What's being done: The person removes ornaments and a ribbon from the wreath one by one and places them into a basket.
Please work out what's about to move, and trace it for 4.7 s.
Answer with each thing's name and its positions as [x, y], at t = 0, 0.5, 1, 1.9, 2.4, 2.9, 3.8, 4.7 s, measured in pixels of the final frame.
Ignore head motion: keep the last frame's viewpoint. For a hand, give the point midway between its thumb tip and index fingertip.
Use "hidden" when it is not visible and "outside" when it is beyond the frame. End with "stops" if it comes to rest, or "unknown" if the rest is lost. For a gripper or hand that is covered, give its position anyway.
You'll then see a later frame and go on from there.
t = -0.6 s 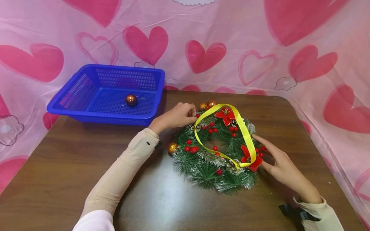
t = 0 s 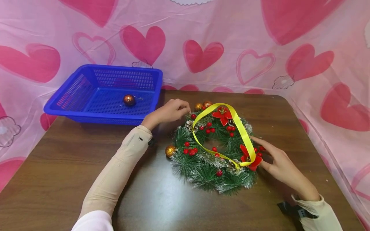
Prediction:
left hand: [190, 113] [186, 116] [190, 118] [188, 117] [193, 115] [189, 120] [183, 126] [190, 113]

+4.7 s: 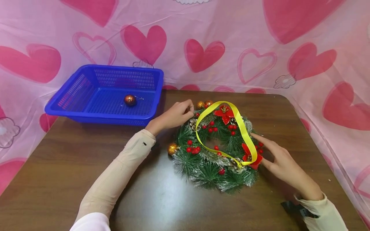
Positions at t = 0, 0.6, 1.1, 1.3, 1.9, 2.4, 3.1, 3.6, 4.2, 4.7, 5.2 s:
green Christmas wreath: [218, 147] [213, 140] stops
left hand: [192, 113] [179, 112] [184, 112] [184, 117] [181, 118] [181, 118] [185, 110] stops
right hand: [255, 148] [250, 136] [251, 135] [249, 130] [195, 121] [186, 123] [188, 119] [189, 119] [185, 112] stops

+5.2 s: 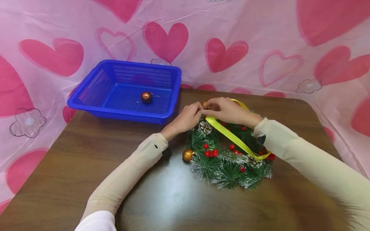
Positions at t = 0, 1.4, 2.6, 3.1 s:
left hand: [203, 112] [203, 112] [215, 120] [205, 103]
right hand: [203, 112] [209, 123] [218, 111] [246, 121]

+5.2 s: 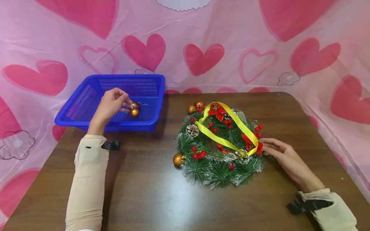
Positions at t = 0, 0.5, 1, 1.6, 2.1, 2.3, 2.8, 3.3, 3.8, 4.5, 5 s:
textured gold ball ornament: [179, 160] [179, 160] [179, 160] [179, 160] [179, 159] [179, 157] [183, 148] [188, 139] [147, 100] [149, 102] [150, 103]
left hand: [125, 95] [130, 88] [171, 97] [191, 149] [190, 152] [190, 149] [199, 146] [183, 122] [133, 87] [151, 97] [193, 107]

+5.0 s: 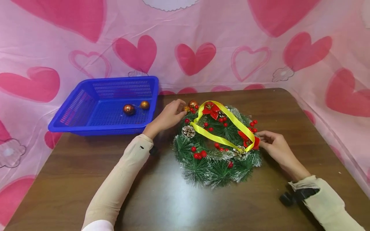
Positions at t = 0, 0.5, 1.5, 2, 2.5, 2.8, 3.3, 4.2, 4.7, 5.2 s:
glittery gold ball ornament: [187, 109] [187, 111] [183, 102] [177, 95] [161, 89] [148, 95] [140, 99] [143, 116] [144, 120] [144, 120]
left hand: [186, 108] [187, 110] [186, 101] [180, 94] [162, 85] [149, 92] [140, 97] [140, 102] [138, 100] [144, 99]

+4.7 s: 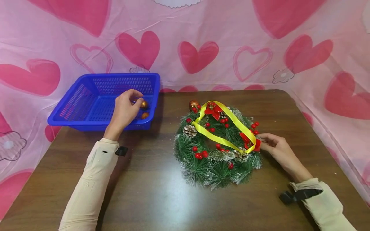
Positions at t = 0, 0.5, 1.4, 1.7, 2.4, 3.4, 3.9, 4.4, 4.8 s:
left hand: [140, 96] [145, 95] [183, 99] [190, 100] [196, 103] [194, 104] [194, 100] stops

